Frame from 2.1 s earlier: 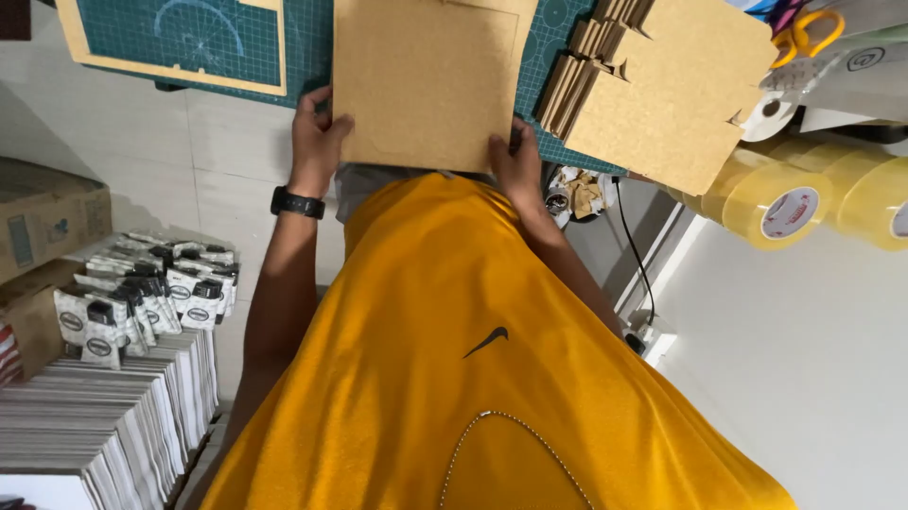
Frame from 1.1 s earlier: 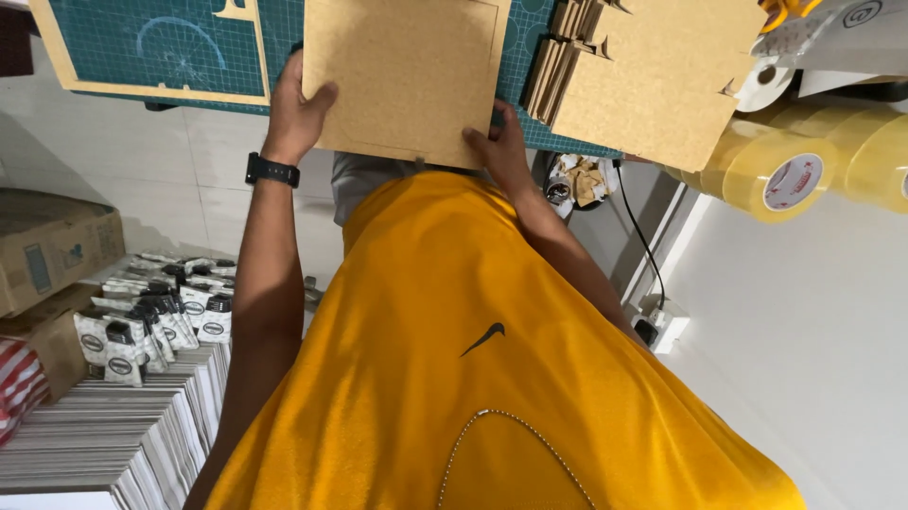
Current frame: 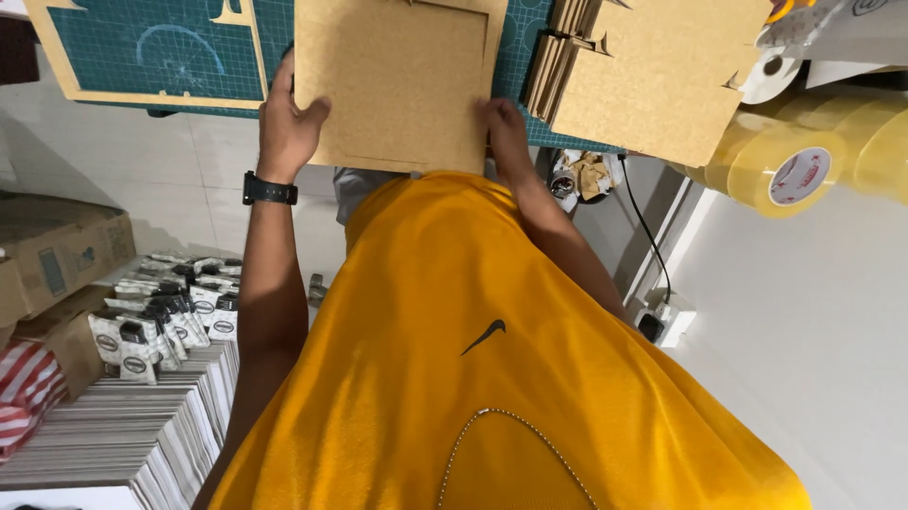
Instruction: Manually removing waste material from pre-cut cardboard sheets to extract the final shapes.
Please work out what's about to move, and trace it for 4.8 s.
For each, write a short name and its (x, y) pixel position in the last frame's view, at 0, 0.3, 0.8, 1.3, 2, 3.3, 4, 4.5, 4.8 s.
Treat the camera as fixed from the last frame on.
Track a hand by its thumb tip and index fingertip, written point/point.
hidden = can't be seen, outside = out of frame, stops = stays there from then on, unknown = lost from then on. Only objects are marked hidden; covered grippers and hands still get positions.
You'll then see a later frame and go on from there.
bunch of die-cut brown cardboard blanks: (397, 79) (401, 84) (405, 83) (393, 75) (406, 73) (406, 70) (396, 50) (387, 90) (387, 86)
left hand: (323, 95)/(295, 45) (323, 101)/(288, 50) (325, 99)/(287, 47) (320, 73)/(291, 20) (338, 83)/(303, 41) (332, 129)/(327, 95) (325, 123)/(315, 94) (311, 94)/(289, 104) (310, 87)/(302, 101)
right hand: (485, 103)/(487, 116) (480, 91)/(482, 78) (489, 91)/(490, 77) (479, 80)/(482, 66) (483, 79)/(497, 59) (471, 147)/(487, 88) (425, 138)/(490, 86) (451, 114)/(484, 94) (476, 116)/(477, 111)

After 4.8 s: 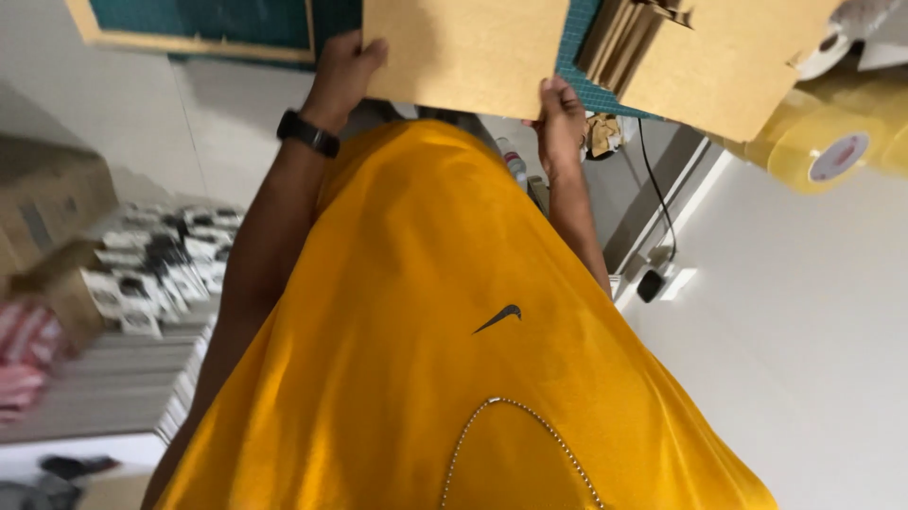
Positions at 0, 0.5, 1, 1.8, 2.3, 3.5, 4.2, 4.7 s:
bunch of die-cut brown cardboard blanks: (461, 45) (480, 17) (470, 23) outside (469, 77) (467, 42) (459, 21) (451, 8)
left hand: (385, 46)/(375, 61) (392, 30)/(398, 17) (370, 36)/outside outside (331, 18)/(384, 37) (368, 44)/(360, 40) (358, 53)/(351, 45) (364, 39)/(346, 52)
right hand: (546, 81)/(542, 74) (554, 60)/(631, 26) (551, 36)/(550, 25) outside (596, 91)/(553, 68) (389, 59)/(409, 53) (388, 59)/(414, 75) (379, 54)/(410, 69)

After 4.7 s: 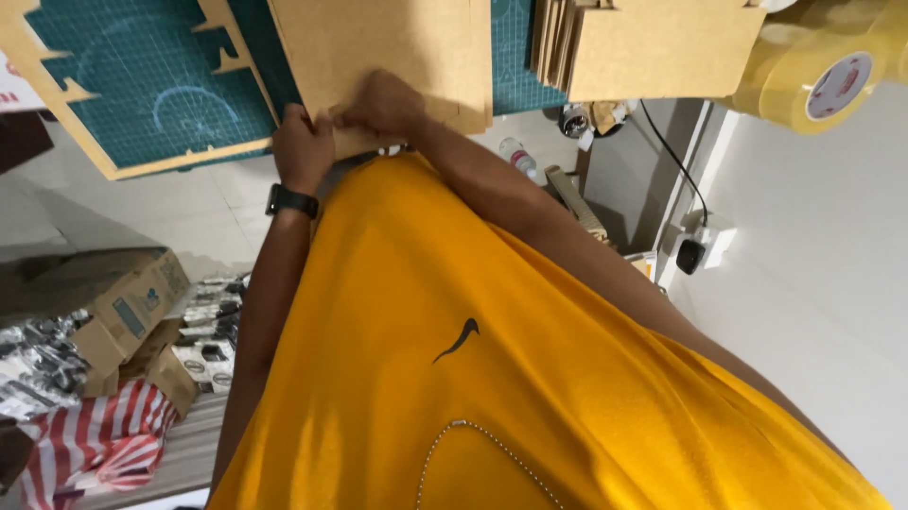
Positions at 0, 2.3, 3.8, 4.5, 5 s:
bunch of die-cut brown cardboard blanks: (390, 60) (393, 107) (373, 78) (372, 98) (395, 111)
left hand: (323, 110)/(312, 125) (453, 125)/(433, 83) (452, 98)/outside (435, 93)/(410, 27) (340, 96)/(337, 107)
right hand: (336, 121)/(366, 126) (449, 120)/(451, 131) (437, 68)/(456, 80) (428, 68)/(430, 79) (457, 85)/(479, 116)

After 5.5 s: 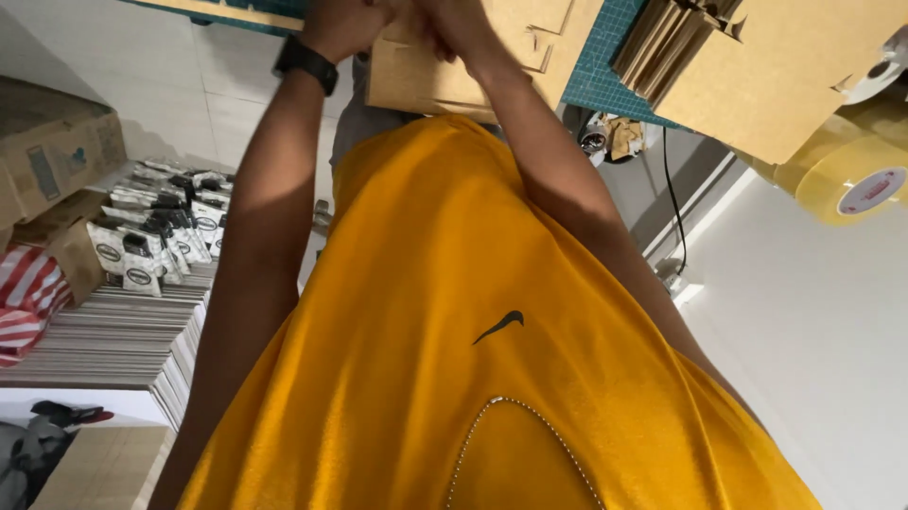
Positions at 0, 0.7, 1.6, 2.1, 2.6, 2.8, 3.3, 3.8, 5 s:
bunch of die-cut brown cardboard blanks: (468, 42) (481, 42) (479, 45) (468, 41) (475, 61) (462, 77) (451, 92) (407, 112) (587, 146)
cardboard waste frames: hidden hidden hidden hidden (474, 71) (540, 24) stops
right hand: outside/(435, 33) (391, 30)/(411, 7) (401, 17)/(412, 31) (393, 28)/(407, 19) (465, 128)/(470, 100) (484, 112)/(488, 93) (474, 145)/(473, 96) (537, 49)/(554, 52) (655, 140)/(646, 100)

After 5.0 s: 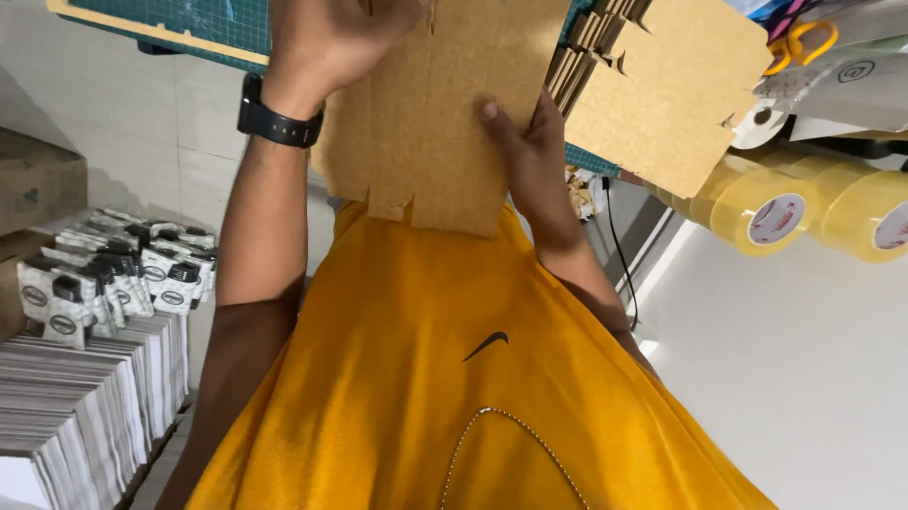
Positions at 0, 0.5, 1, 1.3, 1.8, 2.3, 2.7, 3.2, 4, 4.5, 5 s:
bunch of die-cut brown cardboard blanks: (433, 113) (433, 112) (417, 107) (406, 104) (375, 104) (320, 102) (270, 89) (300, 83) (462, 90) (609, 126) (644, 127)
cardboard waste frames: (419, 33) (419, 33) (419, 33) (419, 33) (419, 33) (419, 33) (419, 33) (419, 33) (419, 33) (419, 33) (377, 31)
right hand: (489, 100)/(490, 74) (536, 34)/(478, 32) (476, 16)/(460, 20) (481, 23)/(490, 31) (502, 64)/(493, 67) (505, 75)/(502, 81) (537, 203)/(534, 201) (570, 229)/(565, 228) (509, 143)/(502, 133) (605, 165)/(601, 184) (642, 158)/(628, 175)

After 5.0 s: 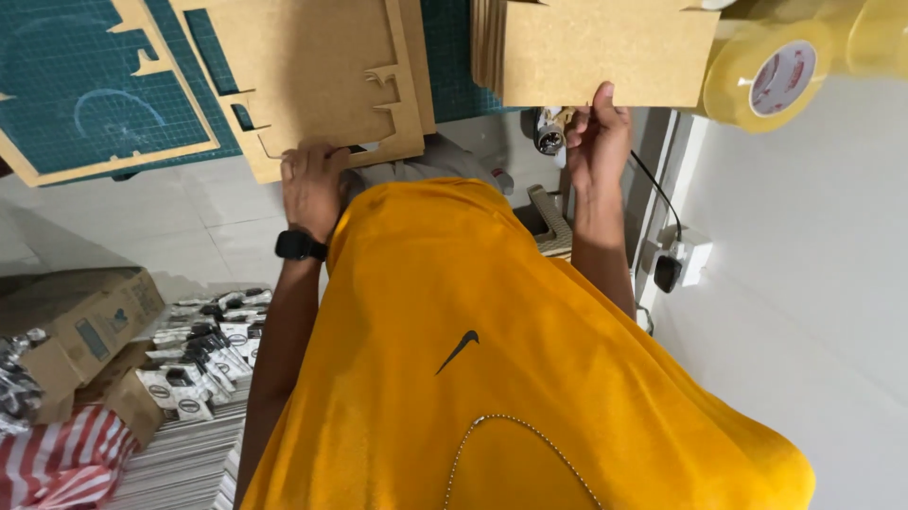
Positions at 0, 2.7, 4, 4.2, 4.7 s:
bunch of die-cut brown cardboard blanks: (603, 45) (606, 18) stops
cardboard waste frames: (305, 74) (88, 104) stops
bunch of pre-cut brown cardboard sheets: (319, 57) (339, 85) (309, 101) (304, 110) (299, 110)
left hand: (342, 177)/(346, 153) outside (279, 198)/(238, 154) (246, 165)/(242, 158) (255, 150)/(245, 152)
right hand: (607, 85)/(599, 108) (417, 83)/(413, 81) (395, 182)/(373, 128) (391, 164)/(391, 122) (227, 175)/(265, 187)

